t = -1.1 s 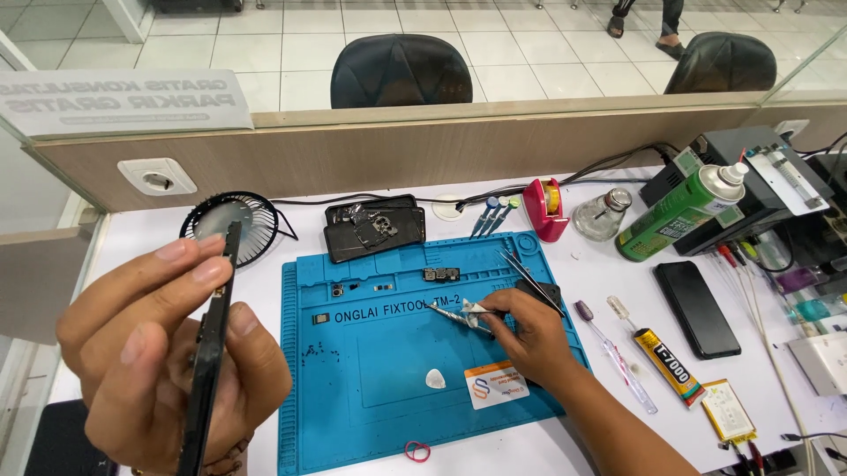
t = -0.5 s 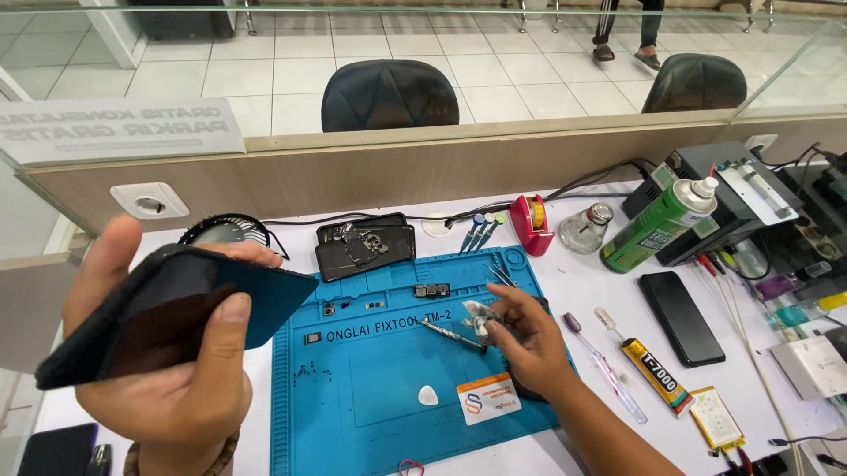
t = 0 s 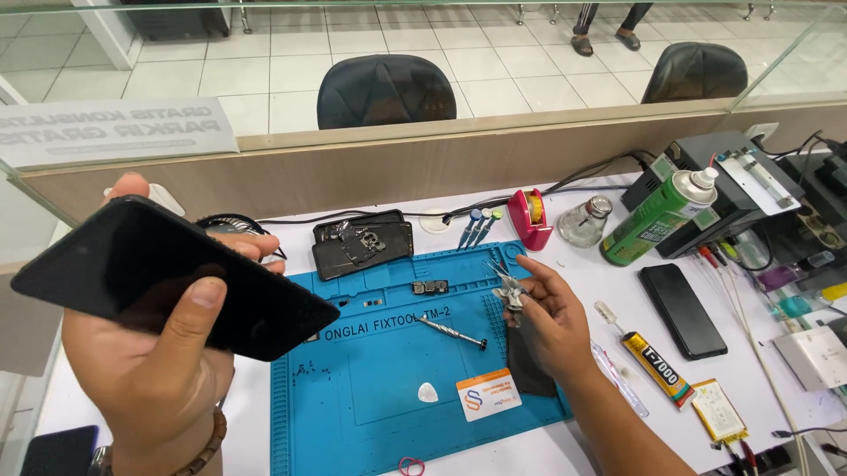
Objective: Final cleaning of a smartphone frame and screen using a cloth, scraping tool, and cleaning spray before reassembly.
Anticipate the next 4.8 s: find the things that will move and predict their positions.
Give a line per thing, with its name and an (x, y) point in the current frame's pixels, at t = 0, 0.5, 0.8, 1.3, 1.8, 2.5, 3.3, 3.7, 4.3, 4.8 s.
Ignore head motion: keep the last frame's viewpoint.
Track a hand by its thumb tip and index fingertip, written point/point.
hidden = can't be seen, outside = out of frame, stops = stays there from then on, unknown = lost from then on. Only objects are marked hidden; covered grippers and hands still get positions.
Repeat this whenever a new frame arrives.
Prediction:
black smartphone: (172, 280) (189, 283) (193, 287) (191, 285) (190, 290) (196, 288) (205, 290) (216, 289) (324, 276) (323, 283)
small crumpled white cloth: (510, 296) (500, 298) (498, 299) (490, 307) (490, 306) (485, 309) (482, 308) (481, 312) (430, 316) (428, 320)
left hand: (212, 279)/(134, 182) (209, 288)/(162, 187) (213, 291)/(173, 191) (213, 288)/(174, 195) (210, 292)/(174, 197) (212, 291)/(182, 201) (222, 293)/(192, 208) (235, 290)/(206, 210) (321, 252)/(315, 214) (319, 263)/(312, 225)
right hand: (522, 297)/(518, 257) (512, 304)/(501, 274) (509, 305)/(498, 276) (500, 309)/(491, 293) (499, 309)/(491, 293) (496, 312)/(486, 297) (493, 313)/(484, 294) (490, 314)/(481, 301) (452, 302)/(392, 262) (449, 310)/(393, 280)

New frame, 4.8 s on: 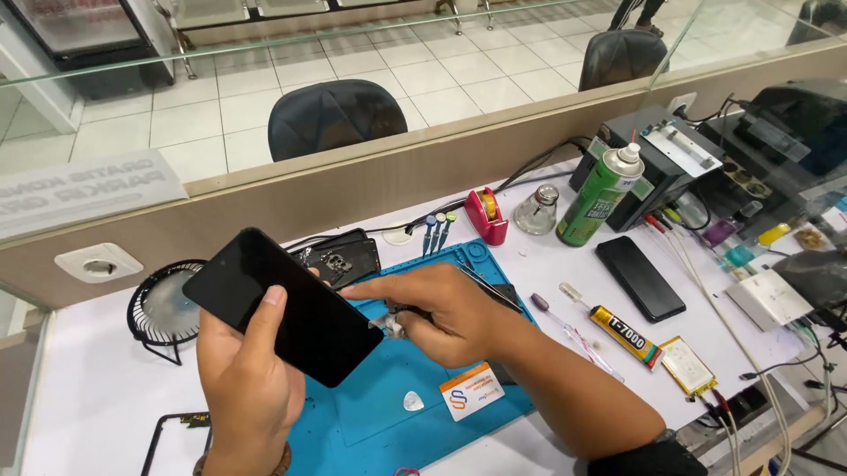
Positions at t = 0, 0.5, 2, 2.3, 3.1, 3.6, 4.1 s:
black smartphone: (283, 307) (263, 308) (315, 323) (312, 331) (363, 365) (352, 350) (377, 363)
small crumpled white cloth: (390, 324) (383, 306) (367, 329) (364, 335) (384, 316) (388, 339) (403, 331)
left hand: (275, 288)/(265, 253) (254, 287)/(233, 247) (323, 305)/(299, 279) (330, 323)/(304, 294) (360, 343)/(328, 306) (365, 334)/(338, 292) (379, 340)/(353, 301)
right hand: (410, 312)/(349, 292) (395, 300)/(378, 294) (369, 325)/(375, 305) (370, 330)/(383, 319) (387, 311)/(403, 305) (395, 329)/(414, 323) (404, 332)/(426, 327)

